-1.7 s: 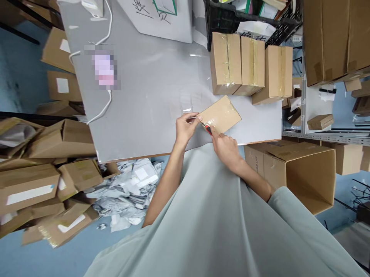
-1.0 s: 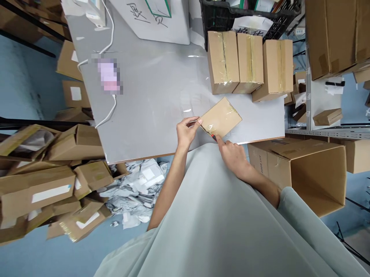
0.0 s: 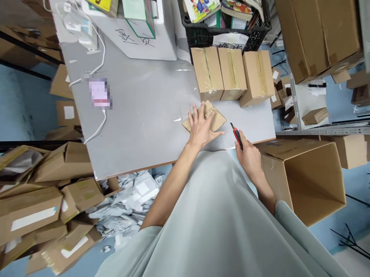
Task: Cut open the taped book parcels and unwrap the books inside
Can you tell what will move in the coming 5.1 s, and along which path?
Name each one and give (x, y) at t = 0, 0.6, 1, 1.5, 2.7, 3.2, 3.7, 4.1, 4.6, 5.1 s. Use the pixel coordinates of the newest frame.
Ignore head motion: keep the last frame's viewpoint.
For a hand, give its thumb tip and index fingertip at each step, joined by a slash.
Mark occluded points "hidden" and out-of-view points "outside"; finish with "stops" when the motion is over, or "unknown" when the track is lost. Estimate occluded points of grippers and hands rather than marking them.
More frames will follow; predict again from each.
small taped cardboard box: (206, 119) (204, 129) (204, 130) (206, 132) (210, 127) (200, 136) (198, 138) (198, 138) (197, 139) (203, 139)
red and black utility knife: (237, 136) (224, 131) (221, 128) (227, 134) (246, 127) (228, 132) (213, 137) (190, 145) (185, 144) (216, 136)
left hand: (222, 132)/(215, 111) (219, 141)/(217, 125) (220, 140)/(217, 123) (220, 142)/(219, 127) (212, 144)/(198, 114) (190, 155)/(174, 130) (185, 152)/(175, 137) (186, 153)/(180, 140) (186, 152)/(180, 139) (189, 152)/(184, 139)
right hand: (238, 143)/(240, 130) (228, 140)/(225, 126) (227, 138)/(222, 124) (234, 145)/(229, 130) (245, 131)/(240, 131) (226, 134)/(225, 136) (215, 141)/(212, 135) (192, 148)/(191, 143) (188, 145)/(189, 143) (220, 137)/(217, 138)

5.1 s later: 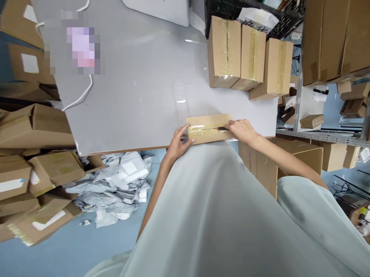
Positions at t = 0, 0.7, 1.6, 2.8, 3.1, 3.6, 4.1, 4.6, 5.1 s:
small taped cardboard box: (209, 129) (210, 125) (229, 118) (229, 119) (229, 119) (229, 119) (230, 121) (229, 117) (228, 117)
red and black utility knife: (225, 128) (261, 136) hidden (217, 130) (216, 129) (217, 128) (221, 144) (260, 137) (251, 122)
left hand: (194, 140)/(189, 125) (224, 141)/(226, 114) (216, 112)/(211, 109) (211, 113)/(210, 110) (211, 114)/(210, 111) (213, 113)/(210, 110) (214, 111)/(212, 111) (240, 130)/(240, 116) (241, 133)/(243, 118)
right hand: (230, 129)/(225, 130) (258, 138)/(255, 136) unknown

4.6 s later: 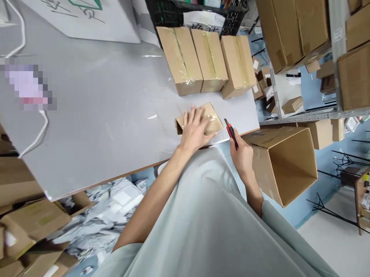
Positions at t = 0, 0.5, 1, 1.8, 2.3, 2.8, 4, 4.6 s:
small taped cardboard box: (199, 121) (207, 122) (209, 125) (206, 129) (180, 136) (155, 138) stops
red and black utility knife: (232, 134) (221, 121) (222, 122) (236, 122) (229, 129) stops
left hand: (214, 132)/(210, 117) (217, 134)/(215, 118) (217, 136)/(216, 123) (209, 140)/(210, 120) (172, 151)/(166, 127) (162, 153)/(146, 140) unknown
right hand: (232, 140)/(233, 129) (223, 130)/(222, 118) (225, 134)/(224, 121) (233, 126)/(235, 121) (209, 129)/(205, 131) (190, 137)/(186, 122) (185, 110)/(184, 111) (182, 132)/(184, 129)

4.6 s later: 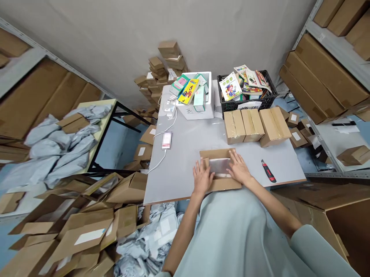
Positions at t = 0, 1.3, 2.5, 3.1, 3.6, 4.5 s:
small taped cardboard box: (220, 169) (200, 190) stops
white and pink book: (220, 165) (222, 168) (218, 159) (228, 165) (232, 165) (227, 159)
translucent white wrapping sleeve: (220, 165) (222, 168) (217, 157) (228, 163) (231, 163) (225, 156)
left hand: (212, 173)/(210, 167) (210, 167)/(214, 165) (203, 155)/(203, 151) (212, 157)/(219, 156) (206, 160)/(201, 153) (215, 161)/(214, 167)
right hand: (229, 169)/(230, 167) (230, 168)/(228, 169) (234, 165)/(231, 162) (240, 159)/(233, 157) (245, 161)/(239, 159) (236, 159)/(238, 153)

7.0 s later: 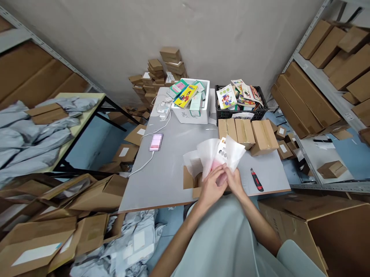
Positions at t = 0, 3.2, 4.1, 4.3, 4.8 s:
white and pink book: (224, 158) (222, 137) stops
translucent white wrapping sleeve: (208, 156) (208, 174) (210, 180) (208, 182) (211, 183)
left hand: (227, 178)/(228, 171) (211, 175)/(208, 168) (207, 180)/(208, 178) (201, 180)/(202, 182) (210, 196)/(206, 195)
right hand: (223, 167)/(222, 165) (214, 180)/(214, 168) (213, 169)/(214, 170) (212, 182)/(212, 165) (214, 173)/(212, 170)

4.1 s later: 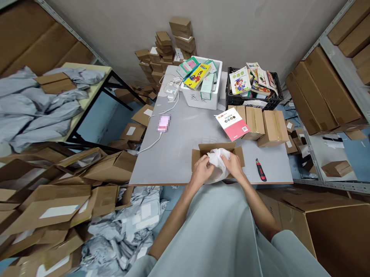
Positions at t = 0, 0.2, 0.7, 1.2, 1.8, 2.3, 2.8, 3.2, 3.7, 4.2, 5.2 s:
small taped cardboard box: (218, 160) (218, 160) (218, 160) (218, 160) (212, 163) (159, 161) (151, 158) (159, 158) stops
white and pink book: (232, 124) (232, 124) (232, 124) (232, 124) (232, 124) (232, 124) (232, 124) (232, 125) (217, 148) (224, 153) (228, 159)
translucent white wrapping sleeve: (217, 164) (214, 167) (217, 168) (216, 162) (212, 162) (161, 161) (157, 159) (164, 157) stops
left hand: (215, 164)/(215, 162) (208, 164)/(209, 166) (215, 180)/(212, 178) (212, 164)/(215, 167) (190, 167)/(191, 168) (134, 178)/(137, 175) (183, 158)/(184, 154) (221, 158)/(220, 156) (210, 150)/(210, 150) (216, 156)/(218, 155) (214, 159)/(208, 151)
right hand: (221, 154)/(221, 156) (219, 167)/(220, 150) (221, 159)/(219, 156) (223, 164)/(221, 160) (236, 160)/(238, 165) (185, 154)/(186, 156) (225, 146)/(227, 149) (234, 132)/(237, 138) (226, 160)/(224, 161) (230, 152)/(234, 148) (244, 154)/(237, 152)

